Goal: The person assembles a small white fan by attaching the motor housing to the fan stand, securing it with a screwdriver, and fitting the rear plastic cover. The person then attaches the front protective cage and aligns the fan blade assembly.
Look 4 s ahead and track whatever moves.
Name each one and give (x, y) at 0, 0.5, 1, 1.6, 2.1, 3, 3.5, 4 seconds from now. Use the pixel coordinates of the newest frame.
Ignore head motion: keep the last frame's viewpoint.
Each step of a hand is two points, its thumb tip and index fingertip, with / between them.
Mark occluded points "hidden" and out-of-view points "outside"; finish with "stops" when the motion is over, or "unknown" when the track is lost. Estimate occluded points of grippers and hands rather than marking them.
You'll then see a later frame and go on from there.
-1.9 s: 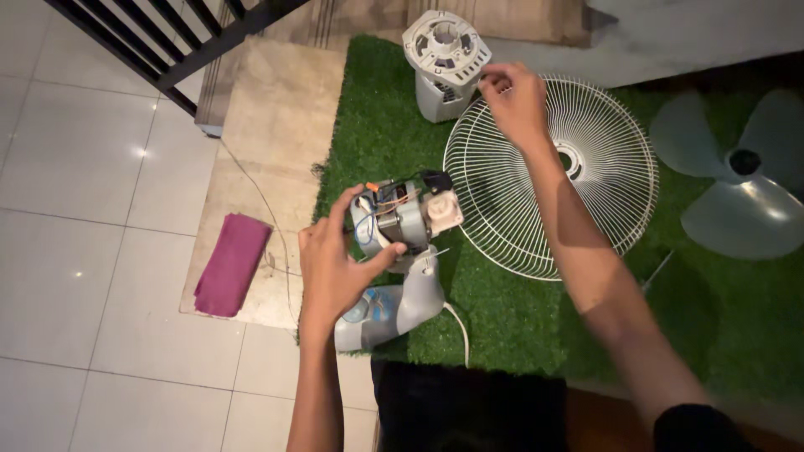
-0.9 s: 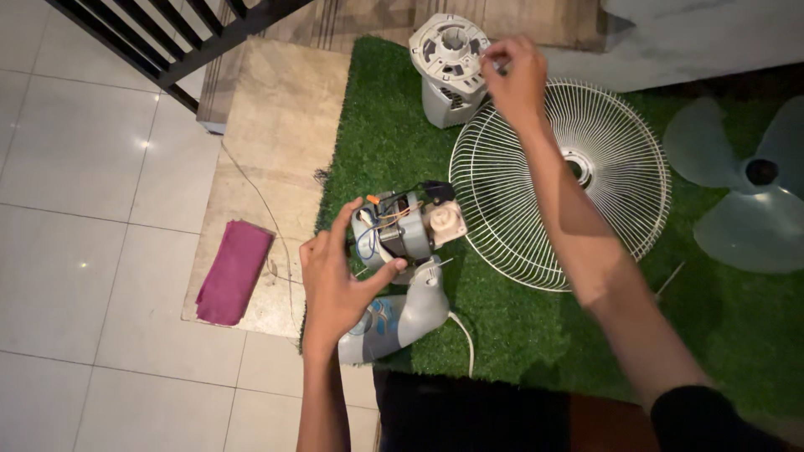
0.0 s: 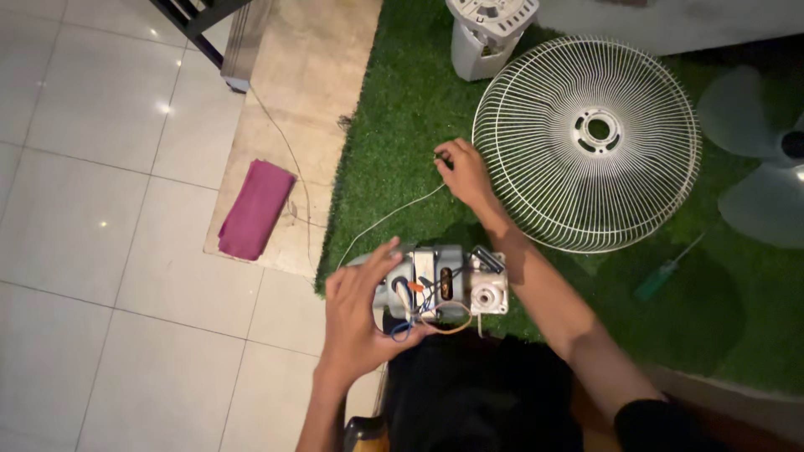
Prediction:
fan motor on grey stand neck: (421, 289) (441, 259) stops
white cup-shaped motor housing: (485, 43) (485, 43) (485, 43) (476, 49) (474, 54) (480, 38) (481, 63) (481, 83)
white slotted motor cover plate: (492, 10) (492, 10) (492, 10) (492, 10) (475, 20) (399, 81) (381, 158) (385, 149)
left hand: (435, 331)/(397, 253) (342, 313)/(367, 207) (426, 98)/(422, 69) (445, 52)/(436, 35) (448, 62)/(438, 55) (364, 97)/(379, 100) (349, 159)/(361, 165) (360, 151)/(352, 145)
right hand: (438, 162)/(439, 153) (479, 164)/(475, 158) (515, 92)/(518, 75) (486, 62)/(517, 9) (481, 72)/(510, 17) (475, 66)/(484, 39) (502, 79)/(523, 64) (500, 97)/(500, 83)

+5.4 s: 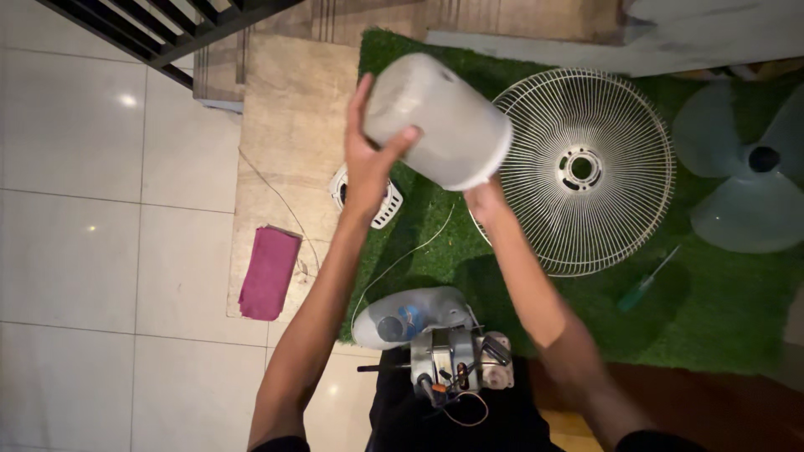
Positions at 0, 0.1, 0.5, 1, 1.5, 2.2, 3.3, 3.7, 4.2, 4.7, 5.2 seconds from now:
white cup-shaped motor housing: (437, 122) (417, 121) (300, 161) (273, 228) (272, 273) (272, 273) (266, 244) (311, 182) (399, 128) (478, 159) (575, 172)
white slotted motor cover plate: (381, 201) (381, 201) (381, 201) (381, 201) (358, 174) (294, 175) (266, 356) stops
left hand: (414, 135)/(367, 80) (384, 128)/(348, 88) (250, 183)/(270, 165) (227, 264)/(251, 235) (234, 317)/(260, 283) (238, 317)/(264, 282) (229, 293)/(257, 254) (242, 204)/(305, 177) (289, 170)/(376, 179) (387, 162)/(404, 187) (435, 216)/(434, 163)
right hand: (465, 158)/(461, 149) (459, 171)/(455, 165) (437, 201)/(441, 191) (437, 196)/(434, 191) (415, 168)/(409, 163) (356, 192)/(350, 188) (355, 194)/(341, 190) (366, 169)/(348, 130) (466, 134)/(426, 114) (515, 182)/(466, 156) (613, 211)/(576, 161)

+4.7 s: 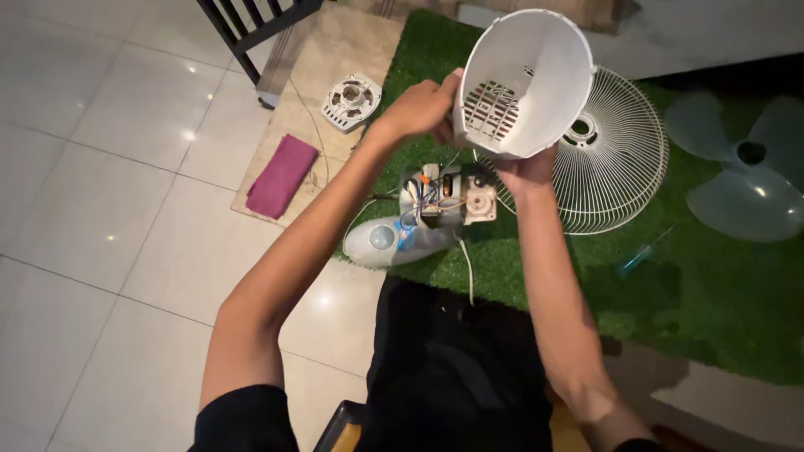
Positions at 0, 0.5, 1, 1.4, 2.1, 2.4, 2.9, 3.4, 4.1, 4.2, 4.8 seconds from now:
fan motor on grey stand neck: (427, 216) (427, 216) (449, 182) (443, 189) (453, 192) (465, 194) (471, 201) (474, 194) (460, 202) (458, 202) (467, 186)
white cup-shaped motor housing: (523, 84) (596, 88) (587, 134) (562, 156) (542, 162) (535, 164) (537, 167) (569, 173) (547, 169) (544, 168) (545, 153)
left hand: (458, 69)/(457, 122) (497, 77)/(493, 71) (425, 187)/(423, 113) (409, 193)/(401, 139) (431, 184)/(417, 154) (456, 184)/(442, 154) (469, 188)/(456, 159) (452, 177)/(451, 157) (447, 181)/(422, 166) (447, 185)/(413, 169) (485, 154)/(436, 147)
right hand: (549, 106)/(512, 89) (626, 117)/(596, 83) (621, 175)/(624, 119) (578, 189)/(614, 130) (548, 197)/(593, 129) (543, 197)/(584, 132) (545, 199)/(593, 129) (586, 207)/(616, 154) (550, 210)/(604, 132) (549, 206)/(600, 130) (552, 189)/(601, 124)

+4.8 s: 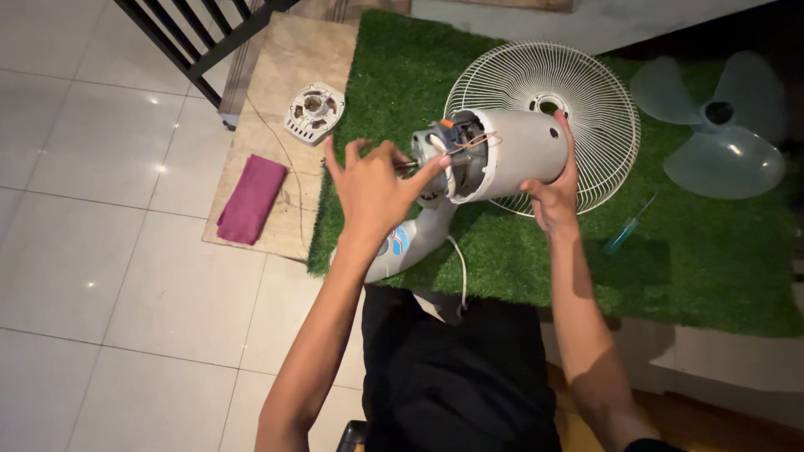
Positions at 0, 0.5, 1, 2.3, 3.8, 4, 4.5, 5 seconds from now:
fan motor on grey stand neck: (435, 201) (439, 204) (442, 208) (432, 218) (442, 231) (443, 232) (435, 228) (438, 223)
white cup-shaped motor housing: (509, 153) (516, 153) (529, 153) (516, 161) (482, 171) (481, 174) (476, 175) (486, 164)
left hand: (446, 165)/(399, 169) (444, 160)/(411, 169) (456, 201)/(408, 175) (444, 224)/(454, 178) (442, 204)/(428, 171) (438, 202)/(422, 172) (409, 214)/(429, 163) (405, 172)/(409, 138)
right hand: (522, 186)/(556, 115) (531, 187)/(569, 116) (548, 187)/(579, 113) (533, 195)/(563, 110) (506, 204)/(519, 123) (503, 209)/(519, 124) (503, 202)/(511, 126) (520, 187)/(525, 117)

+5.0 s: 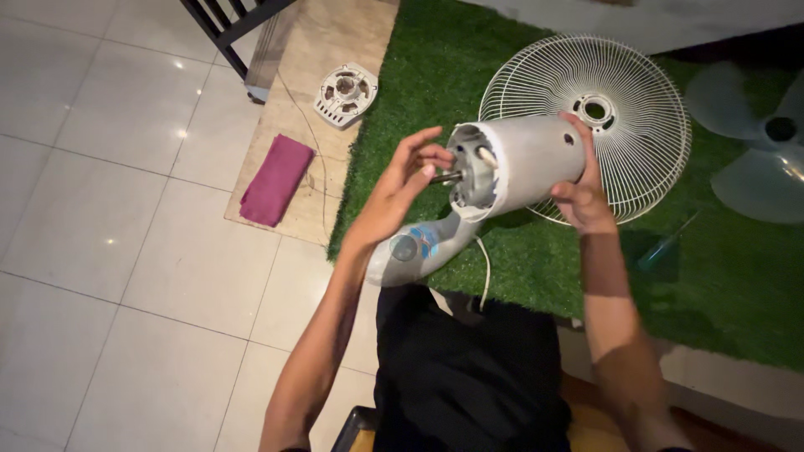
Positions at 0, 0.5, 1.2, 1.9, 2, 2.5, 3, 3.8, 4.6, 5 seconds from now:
fan motor on grey stand neck: (462, 222) (471, 217) (501, 197) (506, 191) (507, 192) (488, 192) (482, 194) (433, 215) (406, 224) (411, 218)
white cup-shaped motor housing: (518, 163) (535, 159) (554, 153) (563, 153) (559, 156) (536, 157) (540, 155) (481, 187) (448, 203) (457, 199)
left hand: (434, 167)/(440, 131) (473, 173)/(476, 117) (502, 212)/(487, 132) (522, 197)/(510, 180) (522, 197)/(509, 176) (512, 191)/(482, 147) (503, 197)/(478, 143) (441, 227)/(436, 175) (413, 237)/(401, 184) (413, 234)/(407, 182)
right hand: (553, 193)/(564, 116) (574, 174)/(584, 119) (611, 167)/(582, 136) (614, 171)/(587, 148) (609, 177)/(584, 152) (586, 184)/(551, 164) (591, 188)/(560, 159) (531, 204)/(495, 178) (486, 220)/(479, 207) (493, 209)/(492, 190)

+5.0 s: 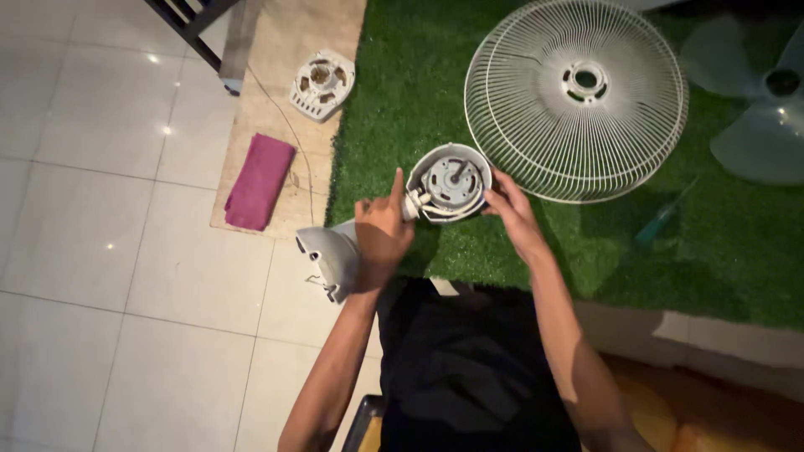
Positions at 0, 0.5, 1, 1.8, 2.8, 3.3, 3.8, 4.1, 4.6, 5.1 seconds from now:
left hand: (408, 224)/(396, 173) (397, 233)/(389, 181) (414, 226)/(392, 164) (420, 220)/(401, 162) (412, 221)/(407, 185) (414, 222)/(402, 173) (414, 224)/(400, 172) (415, 224)/(402, 168) (420, 210)/(414, 158) (464, 170)/(460, 159)
right hand: (488, 191)/(486, 169) (476, 195)/(479, 170) (494, 184)/(488, 165) (495, 184)/(487, 169) (478, 162)/(466, 147) (466, 173)/(456, 161) (461, 172)/(451, 162) (462, 172)/(455, 163) (466, 166)/(461, 159) (462, 172)/(459, 162)

